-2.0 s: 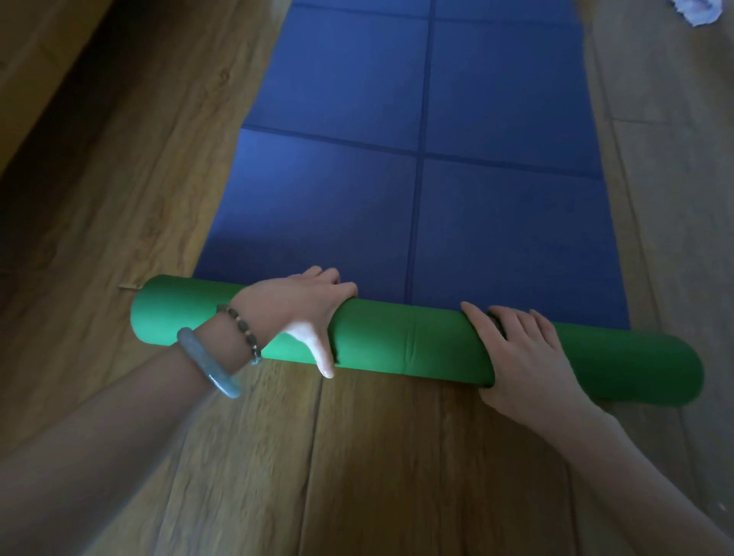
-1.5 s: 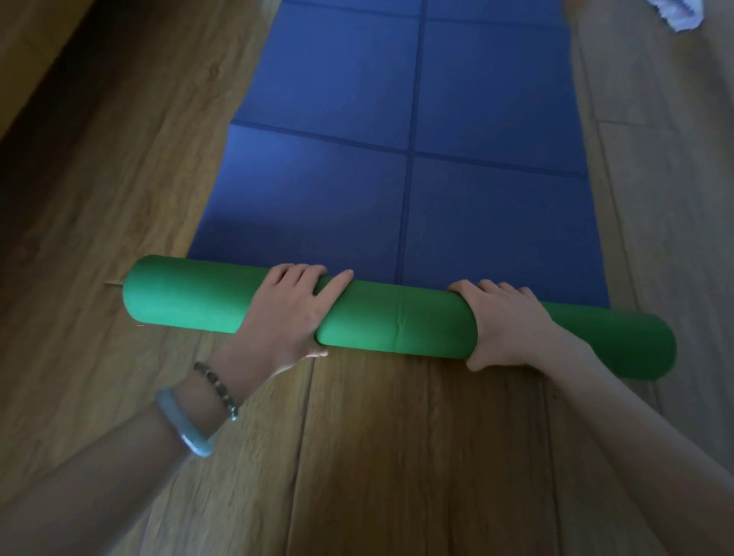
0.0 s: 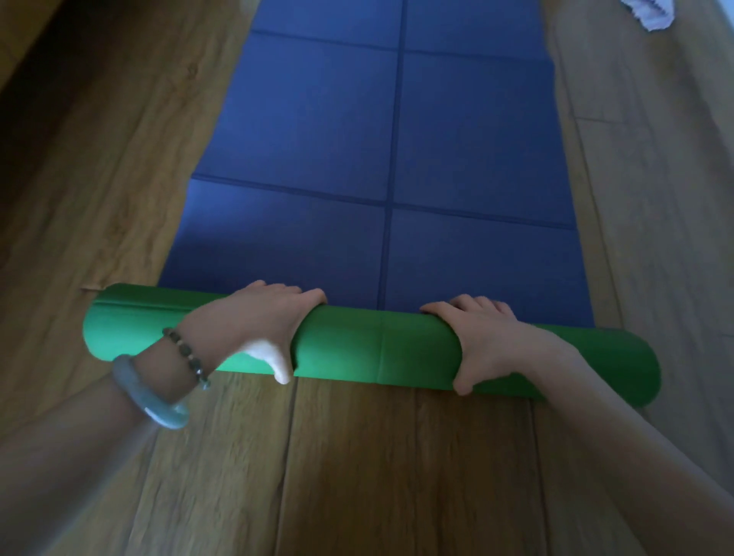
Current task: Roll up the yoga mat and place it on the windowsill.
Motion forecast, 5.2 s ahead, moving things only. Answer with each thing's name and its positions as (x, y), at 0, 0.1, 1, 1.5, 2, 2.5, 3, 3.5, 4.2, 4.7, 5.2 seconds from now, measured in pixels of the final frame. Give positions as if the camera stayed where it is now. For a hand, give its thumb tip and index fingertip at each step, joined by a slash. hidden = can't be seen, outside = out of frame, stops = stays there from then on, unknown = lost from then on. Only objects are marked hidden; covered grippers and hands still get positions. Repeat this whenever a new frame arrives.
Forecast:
green and blue yoga mat: (385, 220) (385, 218) (388, 191) (393, 173) (390, 164) (393, 153) (388, 214) (389, 201) (390, 182) (392, 170) (391, 226)
left hand: (290, 380)/(325, 312) (287, 381)/(322, 314) (300, 352)/(315, 267) (316, 322)/(326, 232) (319, 303)/(338, 223) (313, 308)/(327, 229) (309, 389)/(337, 306) (315, 393)/(332, 291) (324, 348)/(336, 250) (328, 307)/(348, 226) (310, 383)/(339, 313)
right hand: (452, 387)/(420, 299) (450, 377)/(431, 286) (450, 350)/(430, 263) (431, 325)/(427, 249) (431, 318)/(425, 236) (434, 309)/(425, 237) (423, 389)/(413, 302) (433, 370)/(408, 286) (445, 342)/(431, 259) (435, 315)/(425, 231) (429, 384)/(413, 294)

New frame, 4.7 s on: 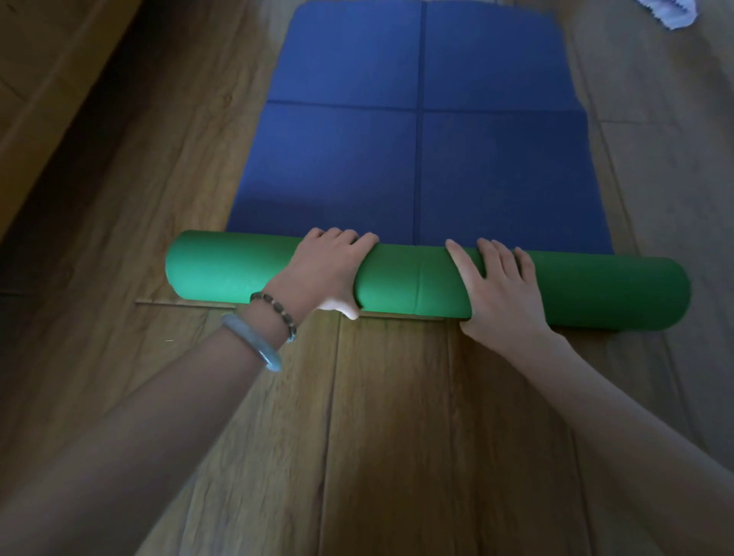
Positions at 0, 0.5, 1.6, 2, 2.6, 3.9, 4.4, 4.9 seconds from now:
green and blue yoga mat: (420, 181) (420, 235) (423, 203) (422, 195) (423, 205) (423, 220) (427, 203) (428, 198)
left hand: (361, 314)/(378, 237) (348, 387)/(372, 319) (368, 345)/(368, 253) (357, 321)/(372, 234) (353, 325)/(380, 240) (359, 339)/(371, 252) (357, 305)/(371, 224) (345, 292)/(365, 212)
right hand: (465, 320)/(453, 238) (464, 388)/(444, 300) (472, 340)/(459, 254) (471, 329)/(460, 245) (469, 333)/(452, 248) (484, 344)/(480, 258) (462, 328)/(460, 233) (471, 300)/(457, 220)

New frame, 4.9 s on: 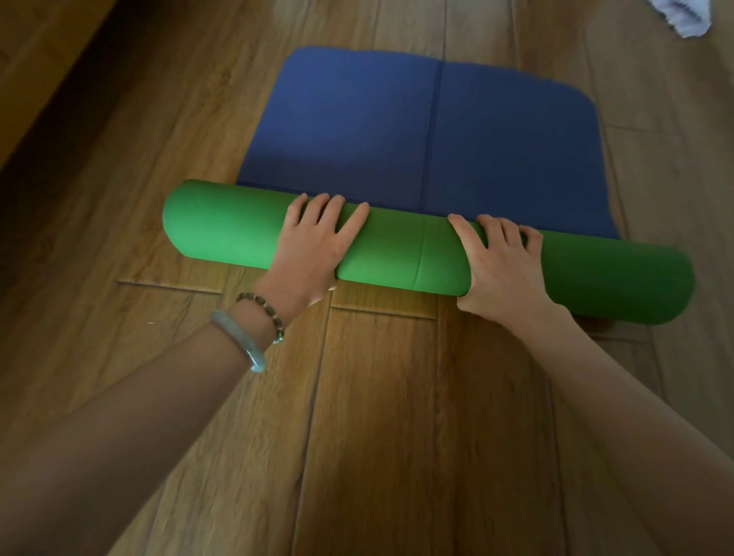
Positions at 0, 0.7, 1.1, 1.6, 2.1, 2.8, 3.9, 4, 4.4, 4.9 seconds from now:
green and blue yoga mat: (427, 193) (421, 249) (423, 237) (425, 221) (423, 214) (423, 266) (426, 232) (425, 232) (419, 288) (419, 293)
left hand: (336, 284)/(360, 202) (332, 354)/(368, 254) (329, 340)/(353, 244) (339, 310)/(369, 212) (343, 298)/(369, 207) (359, 376)/(357, 262) (362, 286)/(384, 193) (362, 284)/(387, 194) (348, 344)/(381, 251) (356, 332)/(388, 240)
right hand: (463, 300)/(454, 217) (470, 369)/(441, 276) (474, 348)/(460, 249) (468, 328)/(468, 235) (453, 328)/(466, 215) (462, 359)/(447, 266) (452, 308)/(450, 195) (458, 304)/(453, 196) (453, 355)/(444, 253) (454, 356)/(437, 253)

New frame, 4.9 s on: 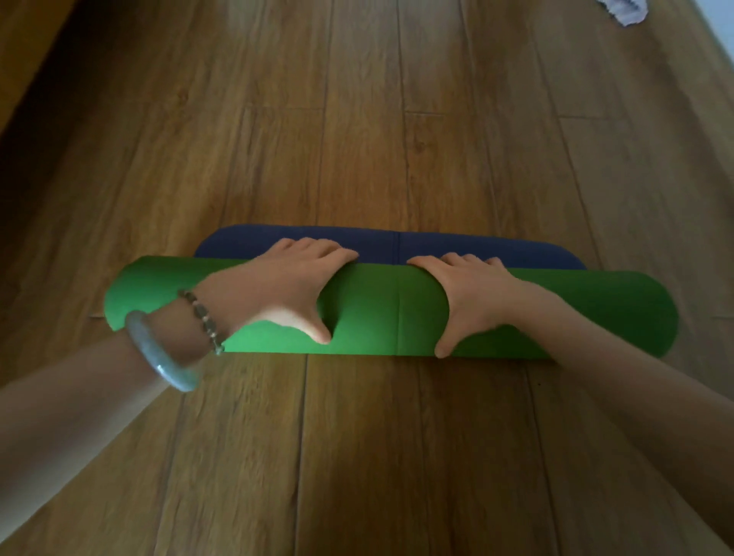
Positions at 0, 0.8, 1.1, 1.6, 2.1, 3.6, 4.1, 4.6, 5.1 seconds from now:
green and blue yoga mat: (392, 298) (391, 271) (394, 263) (389, 318) (389, 276) (309, 286) hidden hidden hidden
left hand: (334, 344)/(358, 250) (346, 316)/(359, 213) (334, 311)/(356, 211) (329, 369)/(357, 271) (365, 333)/(379, 220) (185, 356)/(280, 262) unknown
right hand: (431, 355)/(407, 257) (430, 314)/(419, 222) (437, 308)/(415, 217) (419, 368)/(400, 266) (426, 309)/(392, 227) (381, 256)/(359, 244) unknown

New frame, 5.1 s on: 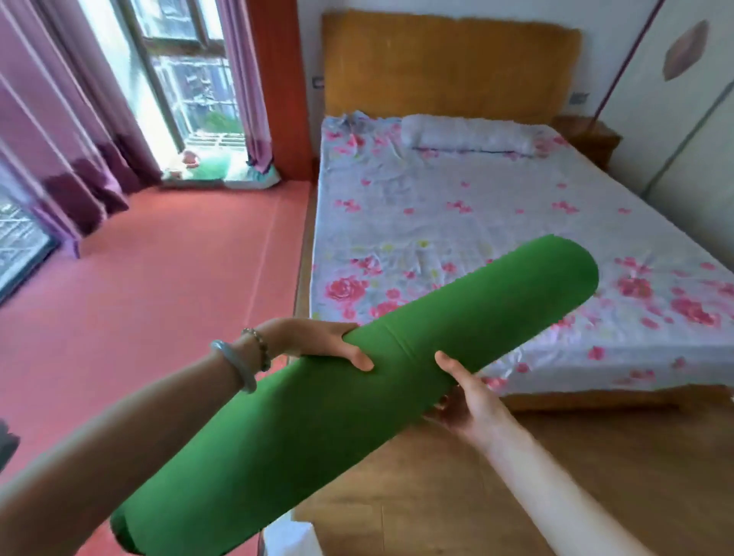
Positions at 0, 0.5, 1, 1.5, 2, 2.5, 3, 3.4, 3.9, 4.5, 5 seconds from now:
green and blue yoga mat: (384, 376) (143, 283) (84, 209) (101, 130) (108, 85) (120, 61) (126, 49) (121, 49) (146, 57) (191, 97) (219, 148)
left hand: (371, 372)/(371, 345) (123, 279)/(155, 270) (61, 200)/(95, 208) (86, 122)/(103, 134) (97, 75)/(114, 93) (112, 51)/(125, 64) (124, 45)/(129, 52) (120, 39)/(127, 51) (140, 48)/(149, 60) (185, 84)/(189, 98) (213, 140)/(214, 149)
right hand: (430, 360)/(419, 358) (185, 255)/(189, 263) (121, 185)/(129, 196) (124, 112)/(129, 129) (128, 74)/(134, 90) (137, 53)/(142, 65) (140, 39)/(144, 50) (136, 39)/(141, 52) (156, 50)/(159, 58) (198, 90)/(202, 97) (224, 141)/(225, 145)

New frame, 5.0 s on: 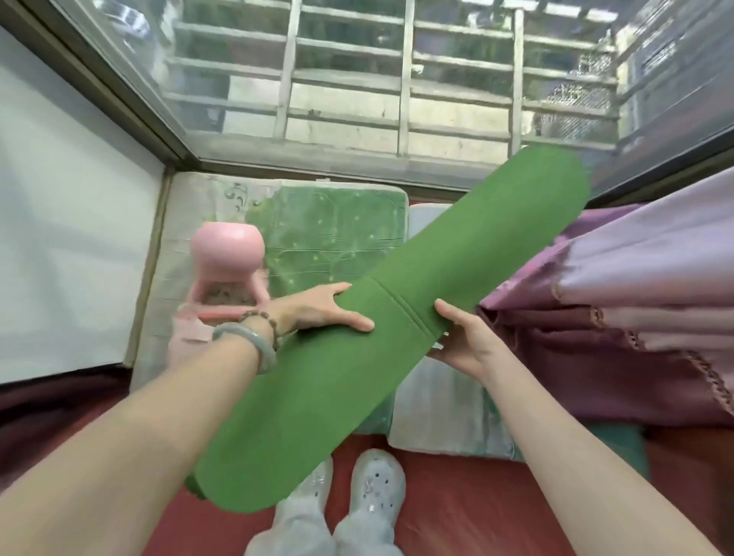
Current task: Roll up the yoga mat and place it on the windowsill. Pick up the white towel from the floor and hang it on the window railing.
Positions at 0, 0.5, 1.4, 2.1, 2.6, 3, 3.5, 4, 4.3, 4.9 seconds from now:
green and blue yoga mat: (390, 324) (408, 316) (395, 302) (388, 333) (388, 333) (388, 333) hidden hidden hidden hidden
left hand: (377, 330)/(351, 287) (390, 319)/(378, 289) (336, 284)/(325, 245) unknown
right hand: (430, 309)/(423, 307) (427, 306)/(428, 305) (437, 307)/(463, 316) unknown

